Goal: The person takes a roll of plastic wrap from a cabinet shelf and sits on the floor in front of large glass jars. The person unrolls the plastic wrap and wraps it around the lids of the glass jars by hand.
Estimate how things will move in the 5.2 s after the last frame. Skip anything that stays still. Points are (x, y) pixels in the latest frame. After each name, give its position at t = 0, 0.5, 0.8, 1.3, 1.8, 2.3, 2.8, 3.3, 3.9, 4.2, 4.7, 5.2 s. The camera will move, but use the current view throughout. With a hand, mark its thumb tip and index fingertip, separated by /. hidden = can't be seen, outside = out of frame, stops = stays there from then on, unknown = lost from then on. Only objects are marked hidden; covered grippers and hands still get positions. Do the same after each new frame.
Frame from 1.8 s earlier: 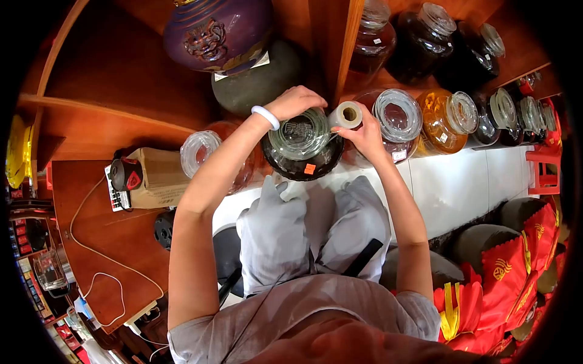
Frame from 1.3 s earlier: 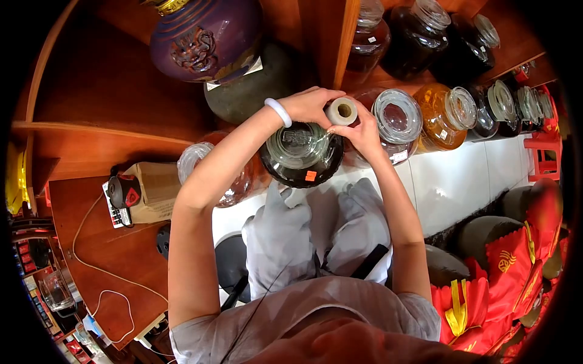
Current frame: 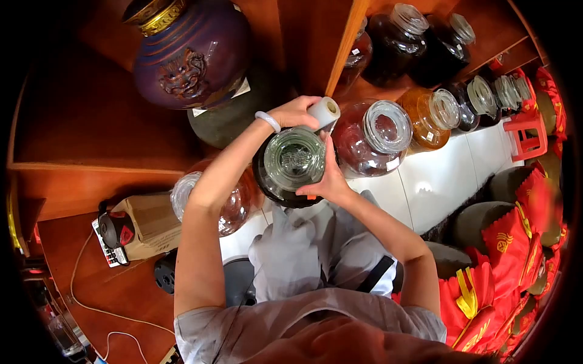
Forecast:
roll of clear plastic wrap: (322, 113) (300, 109) (294, 108) (293, 104) (283, 109) (280, 111) (274, 116) (272, 112) (254, 142) (253, 139) (250, 149) (250, 159)
left hand: (317, 127)/(331, 112) (303, 125)/(311, 108) (297, 122)/(308, 103) (295, 119)/(306, 99) (285, 123)/(294, 103) (284, 121)/(292, 101) (284, 131)/(285, 110) (280, 127)/(283, 107) (263, 157)/(268, 138) (261, 160)/(263, 133) (260, 168)/(259, 142) (269, 179)/(259, 152)
right hand: (298, 192)/(333, 133) (300, 193)/(324, 135) (301, 189)/(321, 134) (303, 183)/(325, 128) (278, 155)/(297, 131) (288, 146)/(293, 117) (296, 195)/(324, 130) (297, 195)/(328, 134) (298, 195)/(326, 136) stops

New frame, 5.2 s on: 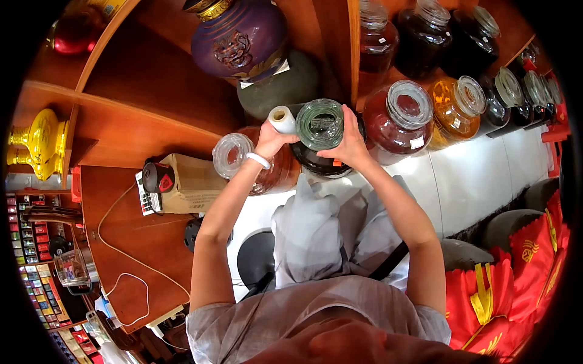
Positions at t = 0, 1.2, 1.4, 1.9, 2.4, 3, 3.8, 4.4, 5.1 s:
roll of clear plastic wrap: (283, 121) (296, 149) (295, 148) (307, 157) (306, 158) (327, 188) (287, 185) (288, 165) (294, 165)
left hand: (298, 139)/(292, 117) (307, 159)/(293, 140) (308, 157)/(288, 140) (312, 167)/(295, 150) (314, 166)/(295, 151) (332, 202)/(327, 178) (295, 192)/(295, 178) (292, 177)/(286, 139) (300, 178)/(296, 142)
right hand: (321, 154)/(346, 105) (325, 156)/(346, 105) (326, 156)/(317, 102) (315, 152)/(288, 132) (309, 154)/(291, 139) (317, 156)/(302, 148) (296, 156)/(286, 143) (325, 110)/(330, 90) (312, 127)/(316, 100)

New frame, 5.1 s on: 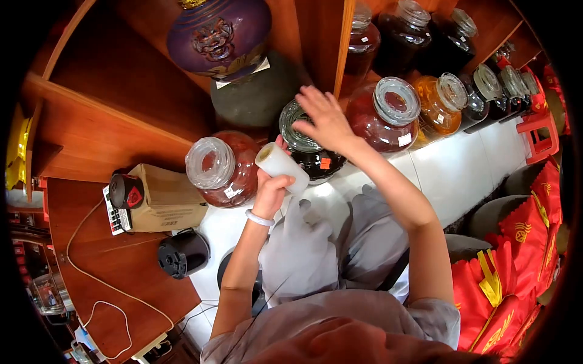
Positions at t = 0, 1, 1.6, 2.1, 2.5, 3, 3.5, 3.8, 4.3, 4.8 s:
roll of clear plastic wrap: (281, 167) (274, 179) (292, 170) (286, 173) (282, 181) (330, 188) (323, 181) (322, 181) (336, 185) (330, 167)
left hand: (289, 182)/(282, 143) (282, 194)/(274, 153) (299, 188)/(301, 156) (289, 186)/(287, 152) (287, 194)/(280, 148) (330, 206)/(340, 165) (325, 195)/(333, 156) (321, 195)/(333, 156) (338, 205)/(342, 155) (343, 173)/(341, 159)
right hand: (300, 125)/(303, 96) (317, 160)/(330, 109) (304, 154)/(325, 111) (307, 159)/(330, 110) (368, 131)/(389, 99) (402, 125)/(417, 100) (336, 177)/(330, 171) (346, 168)/(336, 170) (345, 162)/(337, 164) (356, 146)/(348, 153)

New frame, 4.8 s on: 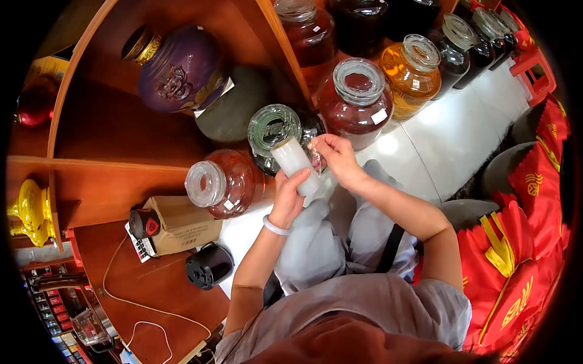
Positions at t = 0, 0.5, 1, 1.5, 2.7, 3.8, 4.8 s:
roll of clear plastic wrap: (295, 167) (290, 168) (276, 176) (274, 184) (331, 127) (320, 62) (321, 72)
left hand: (306, 169)/(306, 155) (303, 172)/(297, 157) (284, 178)/(288, 157) (284, 192)/(282, 157) (341, 117)/(334, 112) (332, 72)/(323, 54) (341, 76)/(328, 66)
right hand: (314, 141)/(309, 149) (309, 155)/(307, 160) (310, 164)/(310, 171) (311, 154)/(305, 161) (345, 96)/(340, 109) (357, 43)/(348, 48) (365, 63)/(357, 56)

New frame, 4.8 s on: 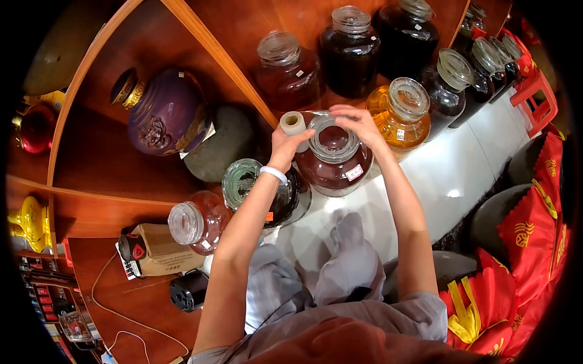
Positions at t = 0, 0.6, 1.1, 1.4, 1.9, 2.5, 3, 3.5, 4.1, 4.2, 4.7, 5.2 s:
roll of clear plastic wrap: (293, 128) (293, 134) (299, 164) (315, 183) (330, 181) (337, 189) (356, 179) (386, 157) (379, 123) (376, 120) (368, 112) (368, 109)
left hand: (313, 133)/(302, 120) (306, 139)/(297, 125) (313, 171)/(301, 155) (331, 187)/(311, 166) (344, 188)/(318, 164) (350, 195)/(322, 166) (324, 129)/(308, 109) (332, 121)/(324, 118) (331, 122)/(323, 117) (331, 122)/(323, 117) (340, 115)/(335, 97) (367, 127)/(374, 92)
right hand: (339, 118)/(333, 109) (331, 165)/(329, 109) (333, 160)/(332, 110) (333, 160)/(330, 111) (340, 169)/(345, 132) (329, 206)/(334, 174) (346, 194)/(355, 166) (373, 175)/(378, 147) (370, 141)/(374, 111) (368, 138)/(370, 109) (362, 131)/(362, 103) (361, 130)/(363, 102)

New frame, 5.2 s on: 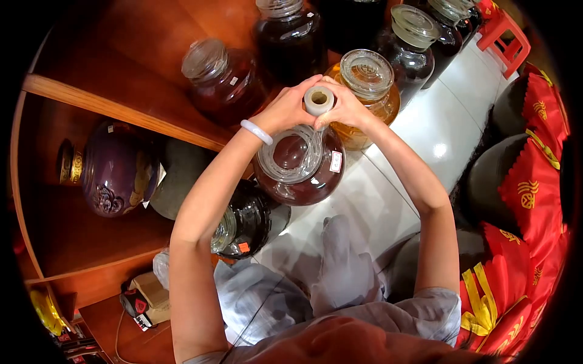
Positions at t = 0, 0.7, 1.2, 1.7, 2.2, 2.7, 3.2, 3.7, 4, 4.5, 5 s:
roll of clear plastic wrap: (318, 102) (294, 89) (287, 91) (280, 89) (253, 108) (243, 130) (245, 141) (246, 155) (248, 162) (261, 177) (270, 191)
left hand: (321, 125)/(320, 79) (294, 105)/(298, 79) (288, 103)/(291, 80) (289, 95)/(288, 77) (266, 111)/(263, 96) (255, 136)/(252, 119) (261, 155)/(252, 132) (261, 169)/(251, 146) (265, 177)/(253, 155) (280, 184)/(258, 168) (286, 197)/(262, 176)
right hand: (315, 130)/(309, 95) (295, 167)/(320, 107) (286, 176)/(310, 115) stops

